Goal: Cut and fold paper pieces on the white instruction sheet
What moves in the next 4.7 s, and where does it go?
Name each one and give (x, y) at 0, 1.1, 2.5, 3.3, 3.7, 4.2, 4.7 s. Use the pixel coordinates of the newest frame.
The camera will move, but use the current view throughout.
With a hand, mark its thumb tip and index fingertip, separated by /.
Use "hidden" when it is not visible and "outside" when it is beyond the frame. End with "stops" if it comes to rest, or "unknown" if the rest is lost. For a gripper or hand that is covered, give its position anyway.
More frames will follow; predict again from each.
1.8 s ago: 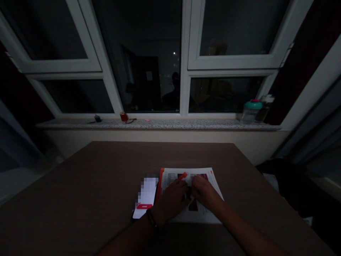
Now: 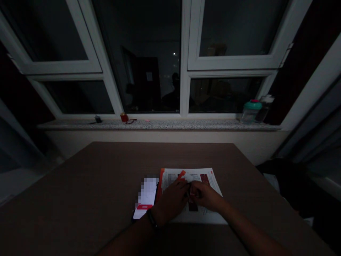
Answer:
folded printed paper piece: (187, 185) (188, 184) (187, 188) (189, 192) stops
left hand: (187, 197)/(194, 189) (190, 203)/(193, 192) (181, 202)/(189, 200) (182, 198)/(188, 185) (182, 197)/(187, 185) (182, 198)/(187, 184) (183, 190)/(186, 184)
right hand: (194, 197)/(196, 196) (196, 196)/(195, 199) (204, 183)/(200, 182) (194, 190)/(188, 181) (194, 194)/(189, 184) (195, 196)/(192, 187) (195, 194)/(186, 184)

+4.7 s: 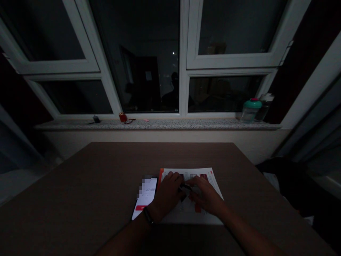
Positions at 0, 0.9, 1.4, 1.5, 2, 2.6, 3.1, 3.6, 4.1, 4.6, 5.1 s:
left hand: (183, 190)/(185, 184) (187, 189)/(186, 193) (182, 194)/(191, 190) (182, 193)/(189, 191) (188, 203)/(191, 186) (188, 206)/(191, 186) (185, 202)/(191, 187) (186, 203)/(190, 186) (185, 203)/(189, 187) (185, 195)/(188, 188) (184, 197)/(188, 192)
right hand: (195, 194)/(186, 184) (191, 205)/(187, 198) (195, 188)/(191, 184) (196, 187)/(192, 184) (196, 184)/(191, 185) (193, 185)/(188, 182) (191, 191)/(189, 190) (191, 194)/(188, 195) (191, 194)/(187, 195) (191, 195)/(187, 196) (194, 190)/(186, 184)

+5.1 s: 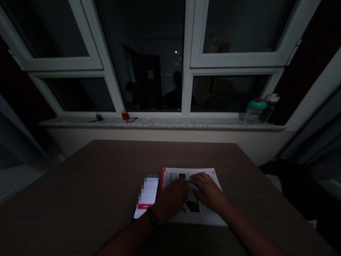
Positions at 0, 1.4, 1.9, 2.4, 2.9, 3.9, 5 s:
right hand: (196, 190)/(188, 183) (195, 192)/(188, 188) (194, 196)/(188, 188) (194, 195)/(186, 187) (195, 196)/(187, 188) (198, 193)/(192, 192) (205, 185)/(199, 183)

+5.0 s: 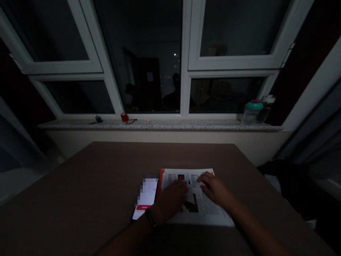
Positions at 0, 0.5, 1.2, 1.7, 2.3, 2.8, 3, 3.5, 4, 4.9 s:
left hand: (185, 198)/(190, 193) (184, 199)/(190, 188) (183, 199)/(191, 188) (181, 196)/(191, 191) (183, 194)/(191, 190) (184, 198)/(191, 189) (185, 198)/(191, 191) (185, 203)/(190, 194) stops
right hand: (203, 186)/(198, 184) (195, 189)/(198, 189) (192, 187)/(195, 188) (194, 189)/(197, 190) (192, 198)/(196, 197) (193, 190)/(194, 189) (194, 198)/(194, 197) (194, 186)/(196, 187) (195, 187)/(197, 188) (195, 189)/(195, 193)

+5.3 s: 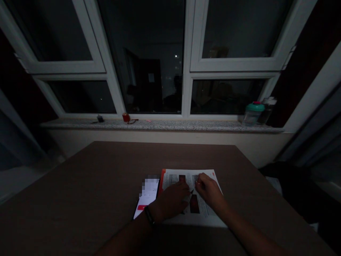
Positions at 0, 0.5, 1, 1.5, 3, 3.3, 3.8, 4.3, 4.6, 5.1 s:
left hand: (186, 206)/(191, 198) (189, 207)/(194, 196) (185, 207)/(194, 200) (184, 203)/(194, 203) (186, 203)/(194, 188) (186, 203)/(194, 189) (185, 202)/(193, 190) (185, 202)/(192, 188) (184, 202)/(193, 188) (183, 197)/(193, 188)
right hand: (199, 184)/(200, 187) (200, 180)/(202, 183) (200, 181)/(203, 183) (198, 183)/(201, 185) (198, 186)/(197, 190) (197, 192)/(196, 196) (197, 188)/(198, 190) (195, 188)/(197, 189) (194, 195)/(197, 195) (194, 199)/(196, 198)

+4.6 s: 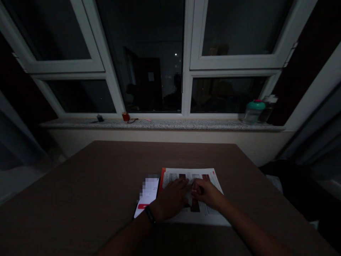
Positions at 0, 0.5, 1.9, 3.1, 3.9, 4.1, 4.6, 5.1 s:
folded printed paper piece: (190, 194) (188, 194) (189, 192) (188, 187) (189, 188) (189, 188) (189, 186) (190, 185)
left hand: (185, 201)/(193, 187) (183, 196)/(193, 187) (187, 201)/(191, 188) (186, 198)/(190, 202) (187, 199)/(190, 188) (188, 202)/(189, 192) (188, 196)/(187, 194) (189, 198)/(189, 195)
right hand: (195, 193)/(197, 193) (195, 198)/(197, 197) (196, 193)/(196, 192) (202, 192)/(194, 188) (198, 200)/(194, 195) (197, 201)/(194, 194) (195, 192)/(194, 191) (196, 187)/(194, 185)

